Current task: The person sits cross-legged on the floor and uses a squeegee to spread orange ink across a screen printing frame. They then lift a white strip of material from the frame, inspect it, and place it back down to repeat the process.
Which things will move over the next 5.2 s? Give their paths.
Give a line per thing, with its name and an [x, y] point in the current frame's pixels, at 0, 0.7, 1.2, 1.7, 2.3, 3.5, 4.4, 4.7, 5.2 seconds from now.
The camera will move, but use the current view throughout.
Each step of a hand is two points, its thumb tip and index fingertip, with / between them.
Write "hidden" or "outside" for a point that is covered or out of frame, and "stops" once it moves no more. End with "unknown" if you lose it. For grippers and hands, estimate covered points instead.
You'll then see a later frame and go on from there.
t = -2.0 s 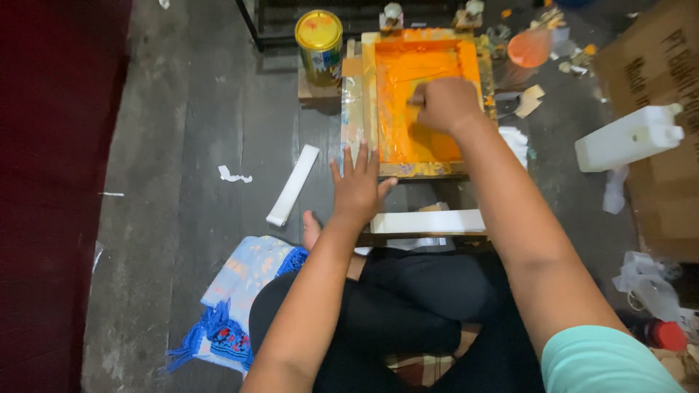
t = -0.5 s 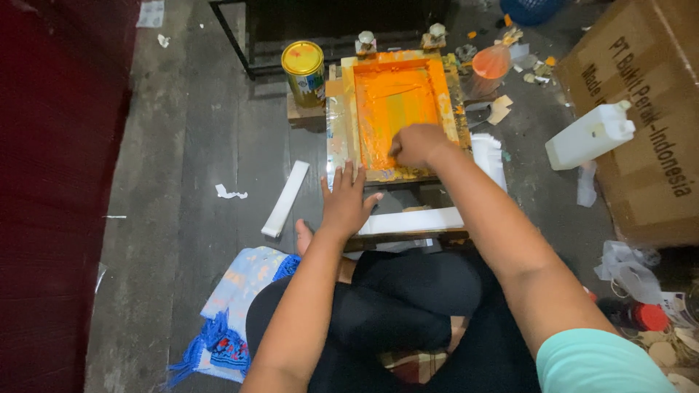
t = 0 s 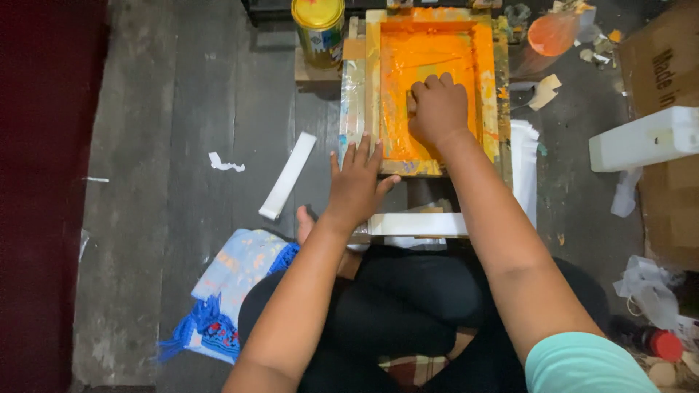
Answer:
wooden squeegee: [417, 105] [458, 175] [493, 167] [503, 161] [550, 124] [535, 131] [512, 167] stops
orange-inked wooden screen printing frame: [430, 92] [430, 92] [430, 92] [430, 95] [443, 74] [446, 83] [447, 99] stops
translucent white strip: hidden hidden hidden hidden [448, 169] [432, 194] [437, 172] [465, 180] [478, 197]
left hand: [399, 178]/[380, 144] [396, 190]/[379, 158] [394, 185]/[374, 156] [368, 184]/[363, 160] [400, 186]/[400, 176] [383, 210]/[388, 203] [372, 182]/[371, 179] [387, 184]/[393, 184] [400, 192]/[403, 191]
right hand: [420, 114]/[418, 100] [463, 185]/[444, 156] [465, 188]/[465, 148] [460, 180]/[464, 142] [475, 145]/[493, 126] [469, 157]/[490, 130] [409, 200]/[425, 144] [421, 192]/[419, 179] [426, 191]/[416, 172]

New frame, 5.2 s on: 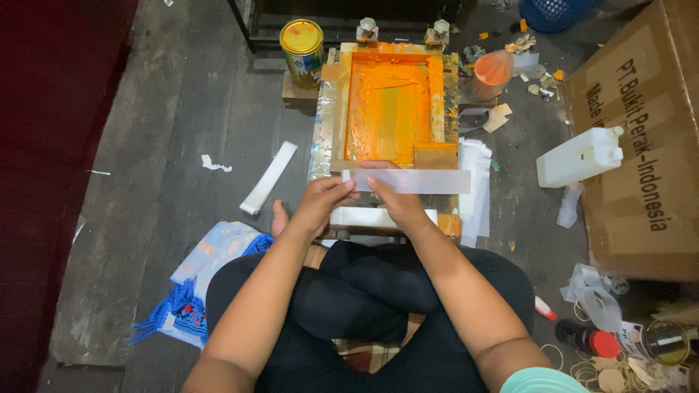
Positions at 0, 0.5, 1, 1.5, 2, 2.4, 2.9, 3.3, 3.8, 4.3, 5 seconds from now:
translucent white strip: [406, 181] [390, 175] [357, 168] [342, 163] [333, 160] [326, 159] [305, 175] [329, 180] [322, 178] [334, 176] [378, 153]
left hand: [353, 183]/[357, 184] [333, 171]/[334, 175] [305, 163]/[306, 167] [291, 159]/[294, 161] [282, 152]/[285, 152] [316, 160]/[323, 141] [359, 184]/[363, 163] [359, 179]/[366, 167] [354, 175]/[362, 164] [348, 172]/[355, 163] [331, 162]/[342, 163]
right hand: [367, 177]/[361, 163] [374, 169]/[369, 158] [379, 169]/[377, 156] [381, 167]/[378, 154] [389, 166]/[378, 154] [381, 171]/[373, 157] [360, 188]/[354, 180] [360, 189]/[358, 183] [371, 185]/[368, 176] [390, 171]/[387, 164] [434, 147]/[432, 141]

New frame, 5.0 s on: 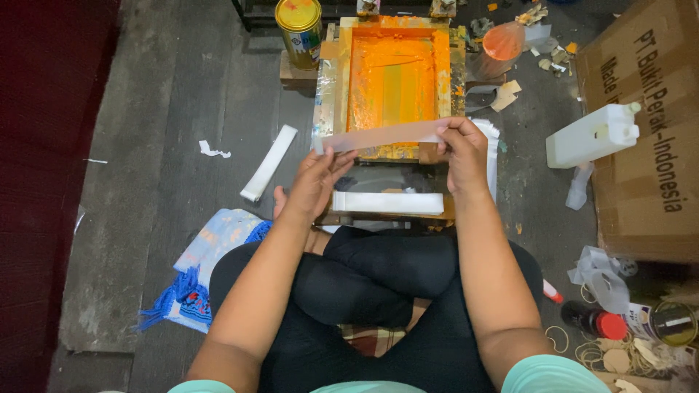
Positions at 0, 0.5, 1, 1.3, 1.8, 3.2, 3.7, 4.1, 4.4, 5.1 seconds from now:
translucent white strip: [380, 135] [380, 133] [376, 135] [374, 135] [379, 137] [375, 154] [341, 149] [329, 151] [318, 166] [349, 160]
left hand: [332, 146]/[342, 147] [318, 142]/[315, 138] [315, 145]/[309, 139] [304, 139]/[310, 130] [324, 150]/[314, 131] [323, 154]/[315, 135] [289, 150]/[276, 131] [335, 150]/[330, 129] [362, 169]/[364, 148] [334, 164]/[330, 147]
right hand: [440, 128]/[437, 122] [436, 129]/[436, 121] [446, 131]/[436, 125] [428, 131]/[434, 123] [432, 132]/[429, 116] [383, 152]/[379, 141] [386, 148]/[382, 135] [379, 152]/[375, 141] [367, 164]/[369, 152] [394, 159]/[399, 151]

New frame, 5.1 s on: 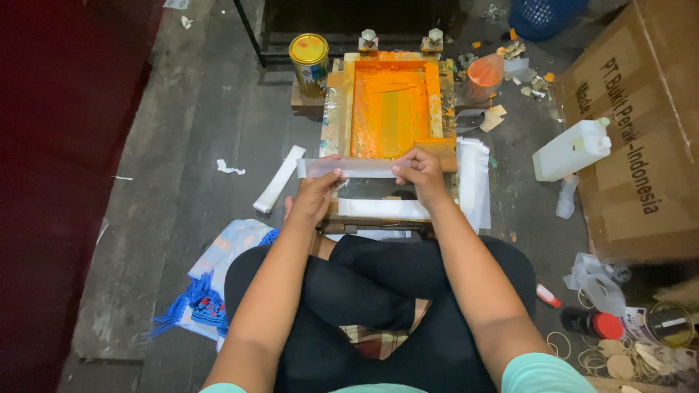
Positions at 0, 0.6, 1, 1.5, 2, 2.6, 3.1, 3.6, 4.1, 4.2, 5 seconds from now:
translucent white strip: [354, 168] [332, 185] [302, 185] [273, 172] [278, 172] [282, 177] [281, 176] [276, 180] [284, 182] stops
left hand: [341, 171]/[337, 157] [294, 196]/[295, 177] [265, 200]/[269, 192] [250, 201]/[250, 194] [263, 203]/[260, 197] [267, 205]/[257, 194] [267, 207]/[258, 194] [271, 201]/[249, 186] [278, 181]/[248, 159] [289, 178]/[262, 152] [367, 228]/[367, 195]
right hand: [393, 167]/[398, 160] [375, 188]/[374, 179] [337, 176]/[330, 169] [297, 147]/[292, 145] [293, 146]/[288, 143] [295, 164]/[293, 149] [297, 165]/[293, 149] [280, 157]/[274, 137] [348, 187]/[341, 155] [377, 194]/[371, 160] [417, 230]/[414, 202]

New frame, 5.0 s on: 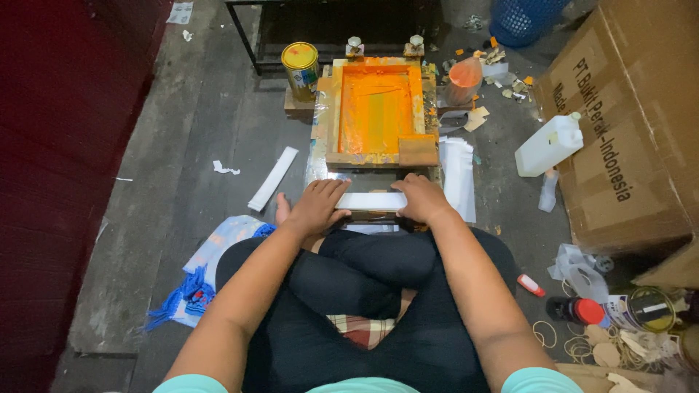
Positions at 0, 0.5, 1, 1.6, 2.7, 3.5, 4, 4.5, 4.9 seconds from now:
left hand: [350, 212]/[350, 182] [349, 210]/[346, 190] [349, 211]/[347, 191] [348, 211]/[346, 190] [347, 209]/[346, 189] [348, 205]/[346, 186] [347, 201]/[345, 181] [338, 205]/[332, 182] [334, 205]/[329, 184]
right hand: [397, 214]/[395, 188] [400, 215]/[397, 195] [399, 215]/[398, 196] [400, 214]/[397, 195] [402, 211]/[400, 193] [402, 209]/[400, 192] [402, 204]/[399, 186] [396, 204]/[395, 178] [404, 196]/[405, 174]

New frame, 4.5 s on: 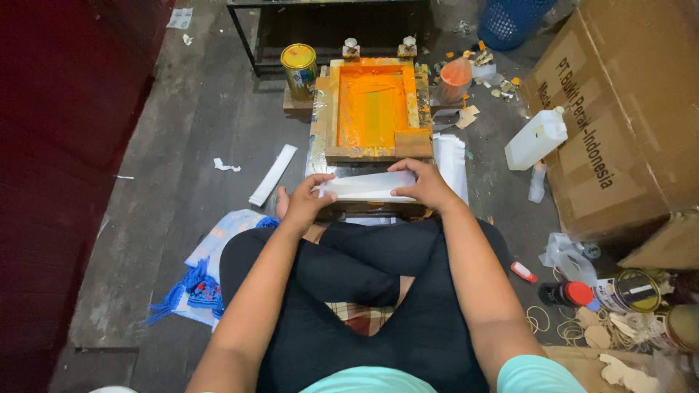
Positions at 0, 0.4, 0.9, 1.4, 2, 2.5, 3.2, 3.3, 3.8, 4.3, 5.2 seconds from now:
translucent white strip: [368, 182] [371, 183] [369, 184] [369, 181] [382, 162] [403, 184] [411, 148] [414, 138] [380, 147] [370, 142] [329, 158]
left hand: [336, 196]/[330, 175] [332, 196]/[327, 177] [329, 200]/[325, 180] [328, 195]/[323, 176] [334, 181]/[328, 160] [340, 196]/[333, 169] [360, 164]/[350, 148] [358, 152]/[349, 136] [332, 153]/[321, 140] [320, 150]/[311, 136] [359, 156]/[367, 145]
right hand: [392, 193]/[390, 169] [399, 186]/[400, 165] [402, 188]/[403, 165] [399, 180]/[401, 161] [402, 161]/[402, 163] [370, 191]/[369, 170] [356, 161]/[351, 143] [367, 146]/[365, 131] [388, 138]/[383, 135] [417, 135]/[411, 130] [369, 165]/[362, 156]

